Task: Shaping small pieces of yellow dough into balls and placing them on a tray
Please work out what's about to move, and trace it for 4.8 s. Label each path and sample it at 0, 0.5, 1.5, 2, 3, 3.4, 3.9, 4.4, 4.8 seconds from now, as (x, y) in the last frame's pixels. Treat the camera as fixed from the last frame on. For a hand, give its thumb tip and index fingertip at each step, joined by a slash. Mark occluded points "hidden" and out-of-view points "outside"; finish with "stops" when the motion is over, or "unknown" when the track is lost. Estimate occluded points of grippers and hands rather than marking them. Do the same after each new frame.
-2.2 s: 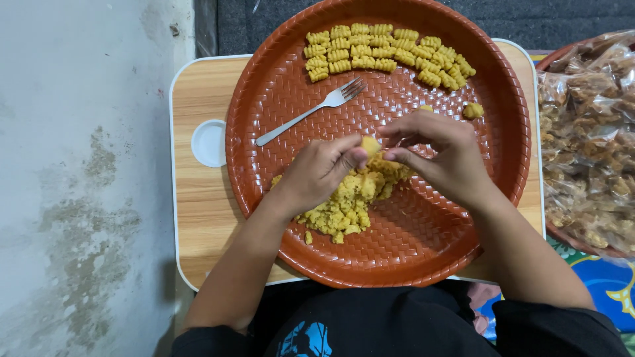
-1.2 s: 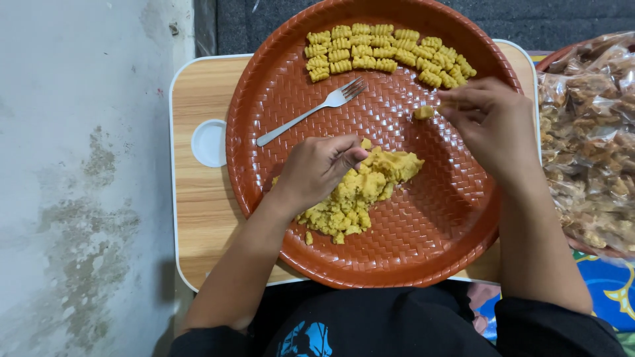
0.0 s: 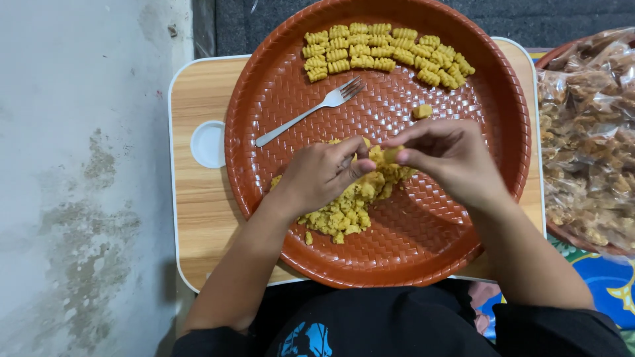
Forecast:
small yellow dough piece: (393, 155) (371, 152) (367, 149) (367, 153) (470, 108) (458, 109) stops
small yellow dough piece: hidden hidden hidden hidden hidden hidden (392, 149) (376, 157) (374, 158)
left hand: (374, 164)/(366, 163) (372, 160)/(358, 163) (368, 158)/(359, 160) (365, 157)/(366, 168) (346, 132)/(338, 146) (345, 136)/(334, 151) (347, 139)/(336, 155) (375, 165)/(359, 170) (373, 166)/(361, 156)
right hand: (394, 159)/(390, 145) (378, 158)/(375, 149) (383, 148)/(386, 138) (381, 151)/(366, 144) (462, 118)/(458, 101) (396, 171)/(381, 170) (385, 163)/(373, 146) (388, 160)/(381, 156) (379, 168)/(361, 151)

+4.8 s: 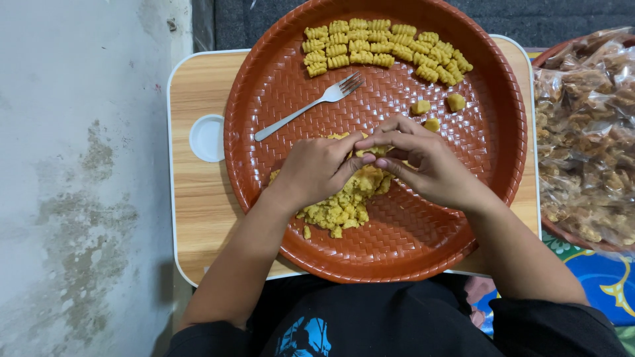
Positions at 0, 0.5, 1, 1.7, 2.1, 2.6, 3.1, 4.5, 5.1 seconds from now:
small yellow dough piece: (373, 151) (379, 152) hidden hidden (388, 140) (395, 148) hidden (389, 133) (405, 120)
left hand: (372, 159)/(360, 149) (364, 151)/(361, 174) (376, 154)/(375, 170) (346, 129)/(348, 153) (348, 127)/(349, 155) (353, 133)/(350, 157) stops
right hand: (379, 161)/(361, 144) (371, 159)/(364, 141) (374, 157)/(367, 153) (378, 157)/(370, 157) (380, 160)/(371, 142) (385, 154)/(370, 151) (393, 146)/(379, 148) (389, 144)/(375, 118) (394, 135)/(388, 109)

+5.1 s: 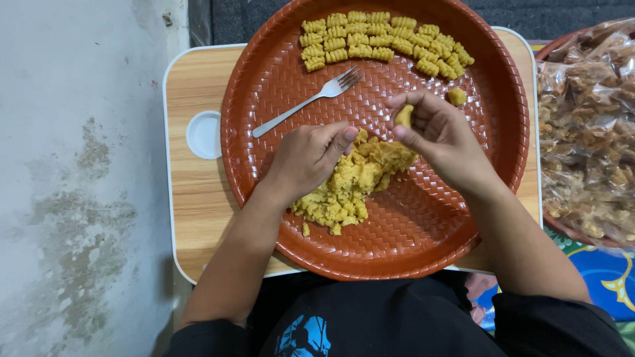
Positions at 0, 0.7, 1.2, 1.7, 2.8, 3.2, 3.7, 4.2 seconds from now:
small yellow dough piece: (404, 116) (466, 80) (469, 101) (472, 120) stops
left hand: (352, 128)/(346, 155) (330, 108)/(330, 125) (313, 106)/(312, 135) (316, 107)/(311, 136) stops
right hand: (392, 132)/(386, 104) (459, 89)/(454, 71) (469, 126)/(471, 122) (407, 165)/(394, 145) (398, 138)/(394, 124) (400, 132)/(394, 126) (394, 160)/(389, 140) (393, 154)/(383, 134)

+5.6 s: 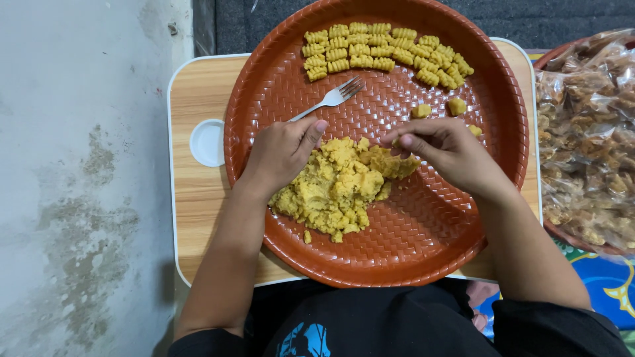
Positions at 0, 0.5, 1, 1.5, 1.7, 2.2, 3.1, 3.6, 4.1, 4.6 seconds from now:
small yellow dough piece: (399, 145) (396, 138) (393, 132) (403, 146) (391, 143) (390, 155) (452, 118) (483, 99) (474, 107) (480, 108)
right hand: (402, 137)/(384, 139) (399, 138)/(391, 151) (404, 138)/(382, 118) (400, 150)/(388, 143) (393, 155)/(379, 136) (384, 160)/(379, 153) (416, 132)/(412, 124) (485, 101)/(481, 90) (489, 105)/(475, 98) (390, 173)/(383, 158)

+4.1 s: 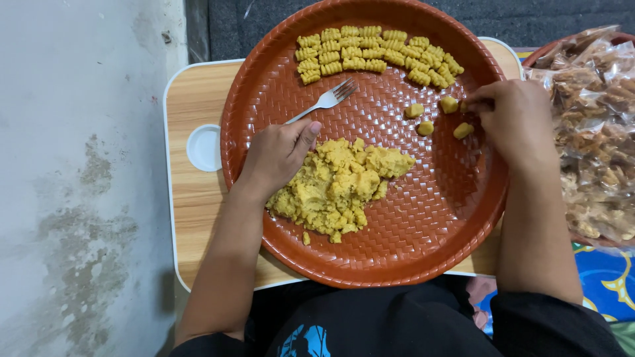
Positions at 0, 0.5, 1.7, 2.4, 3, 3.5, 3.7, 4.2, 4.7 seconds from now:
right hand: (481, 103)/(468, 97) (386, 172)/(378, 158) (383, 165)/(375, 167) (391, 150)/(384, 145) (397, 142)/(393, 139) (395, 152)/(390, 147) (396, 147)/(389, 144) (390, 145)/(379, 141) (404, 128)/(389, 132)

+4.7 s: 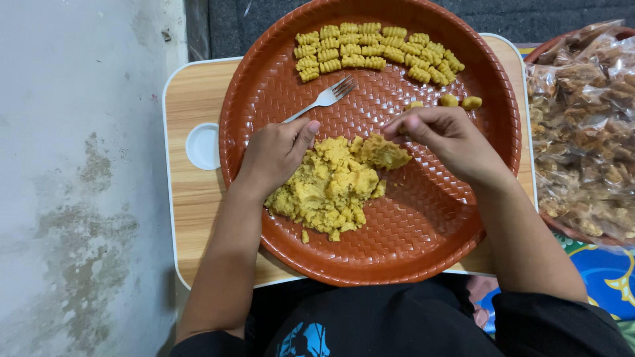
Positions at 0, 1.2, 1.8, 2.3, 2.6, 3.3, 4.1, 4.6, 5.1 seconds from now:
small yellow dough piece: hidden (419, 137) (408, 136) (414, 119) hidden hidden (397, 140) (399, 136) (400, 136)
right hand: (402, 125)/(387, 130) (401, 155)/(402, 147) (410, 137)/(386, 136) (408, 131)/(396, 117) (399, 136)/(395, 130) (394, 142)/(390, 137) (399, 140)/(391, 136) (391, 147)/(387, 139) (397, 141)/(385, 140)

